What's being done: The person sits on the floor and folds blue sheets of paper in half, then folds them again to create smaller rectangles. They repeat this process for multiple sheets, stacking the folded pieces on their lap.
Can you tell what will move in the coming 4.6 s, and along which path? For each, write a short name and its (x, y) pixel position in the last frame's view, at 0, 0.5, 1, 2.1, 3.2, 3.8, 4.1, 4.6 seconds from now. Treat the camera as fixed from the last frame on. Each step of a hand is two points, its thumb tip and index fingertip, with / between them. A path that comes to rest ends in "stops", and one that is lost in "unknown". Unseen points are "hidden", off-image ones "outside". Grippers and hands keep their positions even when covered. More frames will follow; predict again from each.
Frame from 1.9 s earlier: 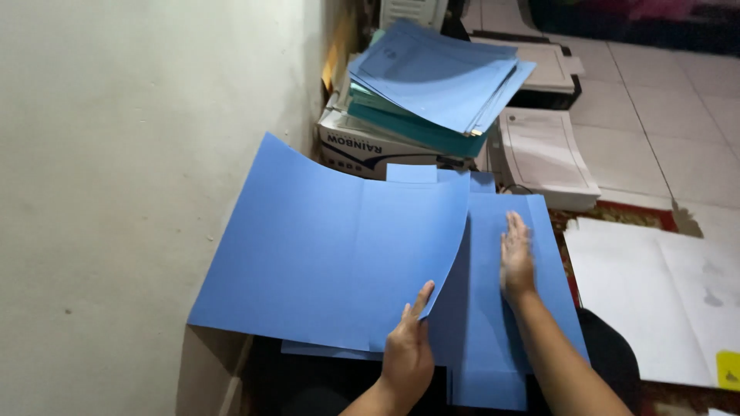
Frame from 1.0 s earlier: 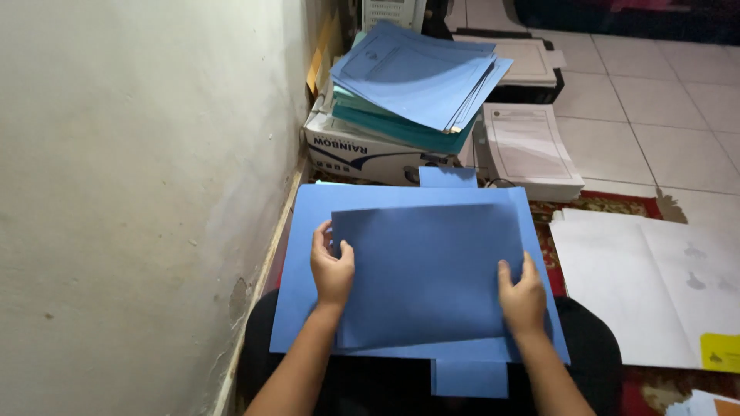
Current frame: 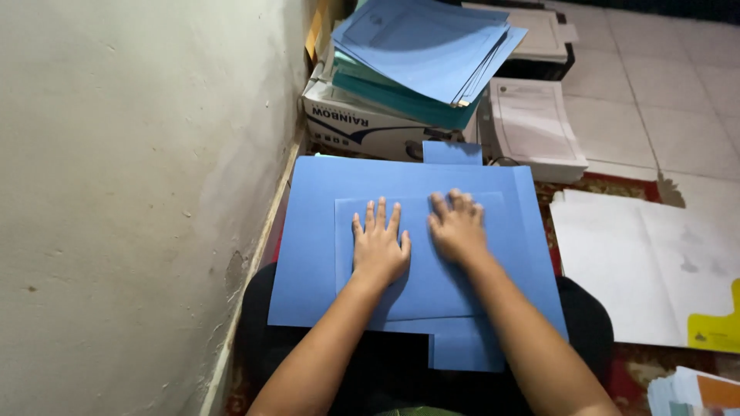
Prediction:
left hand: (406, 235)/(398, 207) (393, 233)/(382, 203) (405, 236)/(407, 211) (326, 214)/(312, 183) (420, 284)/(412, 253) (406, 232)/(397, 204) stops
right hand: (431, 217)/(433, 198) (485, 261)/(499, 235) (410, 225)/(413, 197) (480, 276)/(511, 256) (476, 259)/(497, 234) (469, 197)/(429, 187) (486, 202)/(441, 188) (408, 225)/(406, 198)

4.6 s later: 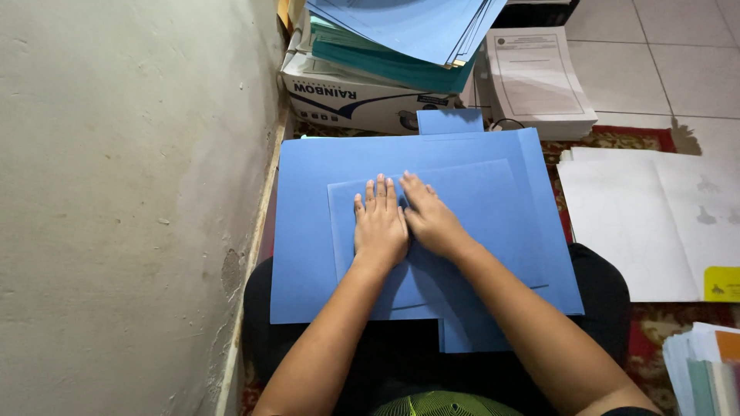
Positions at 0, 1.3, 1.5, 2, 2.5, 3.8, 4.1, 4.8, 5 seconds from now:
blue paper folder: (430, 237) (436, 238) (431, 237) (431, 240) (428, 242) (437, 248) (417, 264) (413, 234) (404, 161)
left hand: (400, 212)/(389, 183) (392, 209)/(378, 182) (427, 196)/(424, 171) (389, 247)/(373, 215) (395, 219)/(373, 193) (429, 248)/(435, 220) (485, 325)/(476, 270) (416, 267)/(431, 249) (346, 230)/(356, 204)
right hand: (407, 206)/(403, 177) (491, 220)/(507, 188) (445, 206)/(457, 173) (488, 219)/(508, 191) (473, 212)/(497, 182) (542, 241)/(533, 245) (528, 244)/(520, 255) (515, 256)/(487, 253) (494, 257)/(466, 252)

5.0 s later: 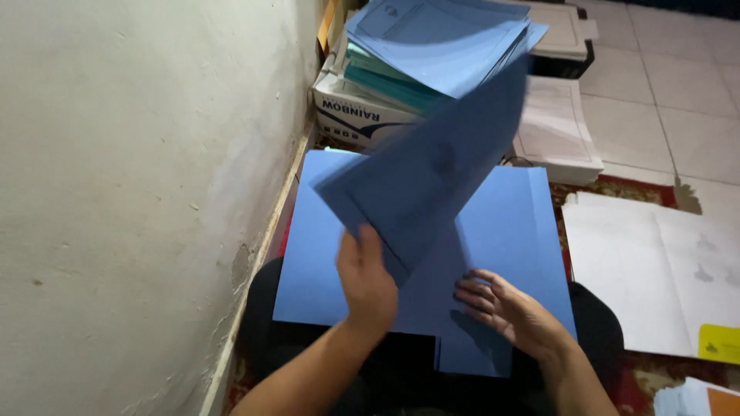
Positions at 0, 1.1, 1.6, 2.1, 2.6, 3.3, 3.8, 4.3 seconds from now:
blue paper folder: (425, 173) (516, 100) (447, 55) (450, 73) hidden hidden hidden hidden
blue paper folder: (422, 248) (422, 248) (422, 248) (422, 248) (422, 248) (428, 241) (425, 238) (418, 227)
left hand: (365, 229)/(375, 208) (407, 168)/(411, 175) (424, 179)/(420, 188) (425, 180)/(421, 186) (452, 261)/(459, 231) (431, 367)/(458, 286) (437, 339)/(456, 294) (446, 307)/(442, 306)
right hand: (495, 279)/(468, 272) (538, 209)/(551, 202) (482, 75)/(486, 65) (495, 222)/(495, 213) (470, 370)/(480, 316) (489, 371)/(481, 326) (480, 355)/(473, 320) (500, 305)/(499, 309)

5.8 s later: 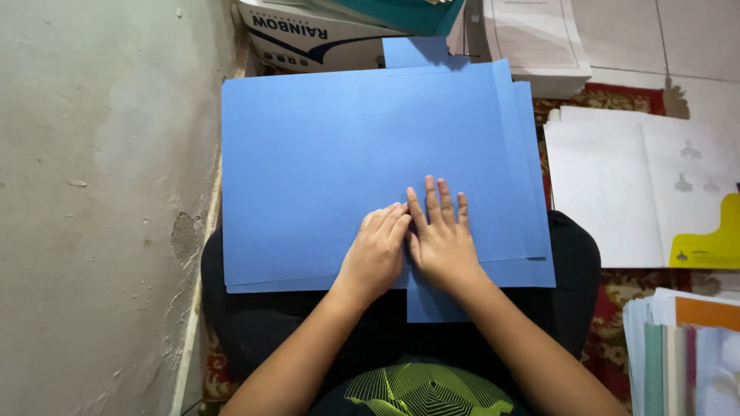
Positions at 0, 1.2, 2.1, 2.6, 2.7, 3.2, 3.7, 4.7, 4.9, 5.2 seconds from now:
blue paper folder: (372, 171) (370, 165) (351, 171) (329, 181) stops
left hand: (396, 238)/(409, 218) (411, 247)/(417, 228) (403, 264)/(422, 247) (423, 260)/(431, 234) (423, 261)/(431, 234) (429, 272)/(456, 248) stops
right hand: (411, 232)/(413, 190) (444, 210)/(468, 175) (516, 234)/(540, 191) (455, 275)/(465, 222) (451, 271)/(454, 231) (452, 225)/(455, 186) (448, 202)/(457, 165) (451, 185)/(459, 149) (448, 138)/(458, 105) (447, 142)/(459, 111)

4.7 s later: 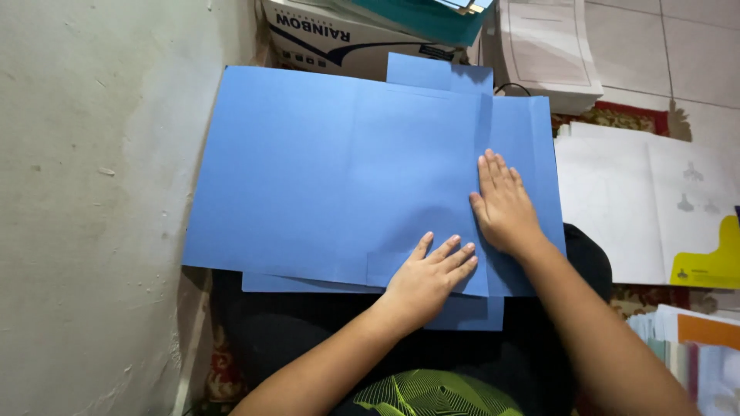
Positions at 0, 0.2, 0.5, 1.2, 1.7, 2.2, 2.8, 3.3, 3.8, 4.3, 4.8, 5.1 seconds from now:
blue paper folder: (349, 179) (348, 179) (349, 180) (448, 211) (431, 185) (414, 198) (414, 195) (411, 196) (410, 195) (408, 199) (412, 200) (409, 195)
left hand: (444, 280)/(476, 258) (444, 280)/(478, 258) (445, 279)/(478, 258) (499, 387)/(521, 362) (317, 180)/(316, 171) (376, 190)/(359, 163) (401, 175)/(396, 142) (392, 170)/(374, 137) (400, 172)/(380, 138) (360, 174)/(334, 142) (404, 221)/(380, 183) (376, 182)/(346, 150)
right hand: (471, 193)/(481, 158) (470, 147)/(481, 115) (469, 151)/(482, 121) (554, 213)/(552, 202) (541, 193)/(549, 182) (486, 208)/(507, 185) (407, 185)/(415, 153) (476, 191)/(497, 159) (469, 145)/(490, 114) (452, 145)/(473, 113) (464, 204)/(486, 170) (423, 184)/(444, 145)

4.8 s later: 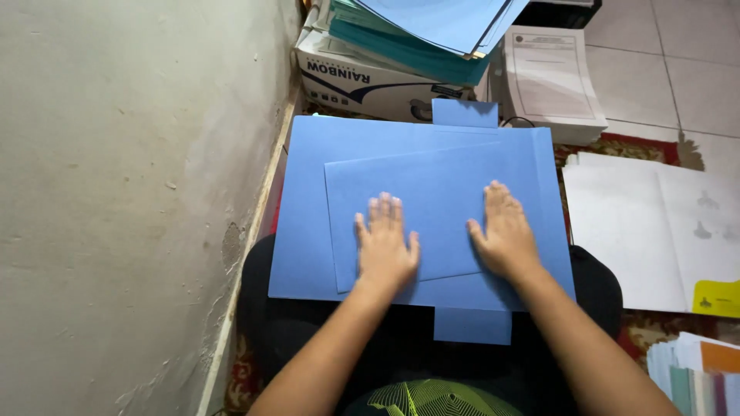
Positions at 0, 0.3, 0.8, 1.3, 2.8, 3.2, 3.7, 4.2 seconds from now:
blue paper folder: (421, 216) (418, 212) (424, 216) (422, 212) (429, 213) (427, 208) (429, 213) (418, 180)
left hand: (412, 234)/(391, 200) (388, 200)/(361, 172) (365, 197)/(339, 171) (418, 217)/(402, 185) (375, 168)/(364, 142) (389, 264)/(387, 228) (412, 283)/(393, 232) (374, 237)/(382, 215)
right hand: (469, 220)/(489, 189) (431, 201)/(450, 167) (478, 184)/(497, 156) (424, 219)/(427, 186) (471, 173)/(491, 146) (494, 260)/(521, 236) (530, 232)/(523, 226) (510, 250)/(492, 233)

